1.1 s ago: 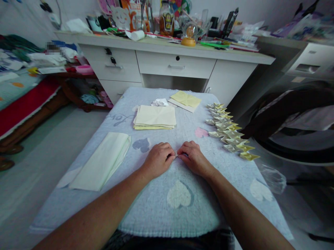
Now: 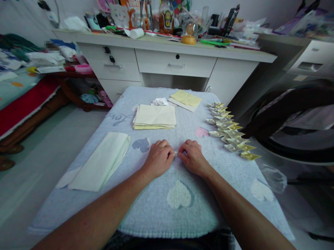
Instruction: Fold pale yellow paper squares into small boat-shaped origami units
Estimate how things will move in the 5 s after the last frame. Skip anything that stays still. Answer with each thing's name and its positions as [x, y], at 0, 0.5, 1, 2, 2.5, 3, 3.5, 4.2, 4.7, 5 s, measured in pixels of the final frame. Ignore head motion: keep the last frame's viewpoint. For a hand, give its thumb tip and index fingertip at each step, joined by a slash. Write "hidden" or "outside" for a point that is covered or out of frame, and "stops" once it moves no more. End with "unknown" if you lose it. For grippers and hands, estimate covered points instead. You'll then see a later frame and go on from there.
left hand: [174, 154]/[172, 157] [173, 154]/[171, 154] [174, 157]/[173, 156] [177, 153]/[176, 152] [178, 153]/[177, 153] [177, 153]/[175, 153] [178, 155]/[177, 151] [178, 157]/[170, 161] stops

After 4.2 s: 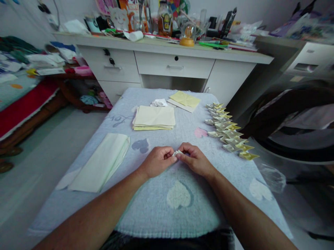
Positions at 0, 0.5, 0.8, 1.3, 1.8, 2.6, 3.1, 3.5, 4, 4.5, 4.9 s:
left hand: [177, 158]/[169, 161] [178, 158]/[172, 160] [177, 155]/[171, 162] [178, 156]/[174, 160] [179, 156]/[173, 160] [177, 157]/[172, 162] [176, 155]/[176, 157] stops

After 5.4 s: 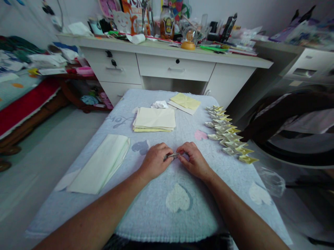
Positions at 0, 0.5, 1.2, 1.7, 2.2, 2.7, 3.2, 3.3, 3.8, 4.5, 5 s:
pale yellow origami boat: [174, 156] [175, 157] [174, 151] [176, 147] [178, 150] [177, 153] [176, 155] [177, 155] [176, 155] [176, 155] [176, 151]
left hand: [172, 157]/[173, 158] [171, 156]/[174, 158] [169, 148]/[170, 149] [168, 142]/[165, 145] [171, 146]/[169, 148] [174, 154]/[175, 156] [176, 157]/[176, 158] [175, 155]/[175, 158] [174, 154]/[172, 158] [174, 154]/[172, 159] [173, 148]/[176, 148]
right hand: [179, 156]/[177, 154] [178, 156]/[176, 158] [185, 152]/[183, 153] [184, 151]/[184, 148] [180, 153]/[179, 152] [177, 157]/[177, 156] [178, 157]/[178, 160] [178, 157]/[178, 158] [179, 154]/[180, 159] [177, 158]/[178, 156] [178, 155]/[178, 151]

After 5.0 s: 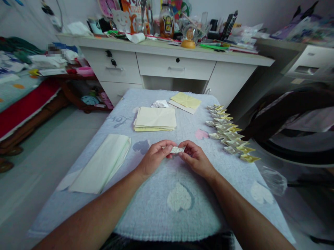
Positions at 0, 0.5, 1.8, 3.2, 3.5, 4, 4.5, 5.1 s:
pale yellow origami boat: [177, 150] [175, 149] [178, 155] [179, 155] stops
left hand: [174, 147]/[177, 147] [175, 151]/[174, 151] [180, 156]/[176, 153] [178, 159]/[180, 152] [177, 159]/[181, 153] stops
right hand: [179, 154]/[179, 150] [178, 157]/[177, 155] [178, 157]/[179, 159] stops

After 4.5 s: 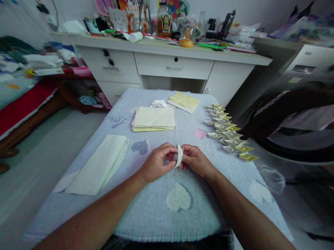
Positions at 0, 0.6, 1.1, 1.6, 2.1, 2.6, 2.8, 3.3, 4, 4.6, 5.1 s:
pale yellow origami boat: [179, 156] [179, 156] [175, 150] [174, 150] [173, 150] [182, 141] [184, 140] [218, 122] [223, 123] hidden hidden
left hand: [175, 162]/[181, 154] [175, 161]/[181, 154] [169, 150]/[175, 146] [167, 149]/[172, 145] [164, 146]/[168, 139] [164, 144]/[165, 136] [165, 145]/[166, 137] [166, 147]/[168, 140] [166, 147]/[168, 140] [167, 147]/[169, 142] [163, 143]/[164, 140]
right hand: [177, 155]/[179, 158] [177, 156]/[179, 158] [183, 157]/[181, 151] [181, 161]/[180, 154] [184, 155]/[181, 156] [187, 148]/[189, 149] [190, 147]/[192, 149] [227, 127]/[223, 127] [234, 122]/[229, 122] [215, 122]/[212, 123] [168, 130]/[166, 119]

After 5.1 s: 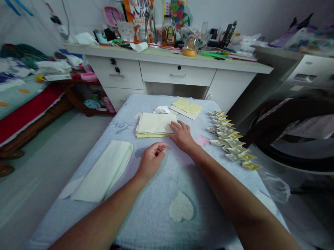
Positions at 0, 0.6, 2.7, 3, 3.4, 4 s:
pale yellow paper square: [157, 123] [156, 123] [174, 147] [177, 148] [179, 147] [180, 149]
left hand: [166, 150]/[167, 147] [163, 147]/[164, 145] [171, 154]/[168, 141] [172, 154]/[168, 142] [169, 151]/[170, 149] [170, 152]/[169, 152]
right hand: [170, 136]/[169, 125] [171, 130]/[169, 132] [192, 146]/[191, 140] [194, 148]/[194, 147] [193, 152]/[194, 148] [195, 149]/[196, 152]

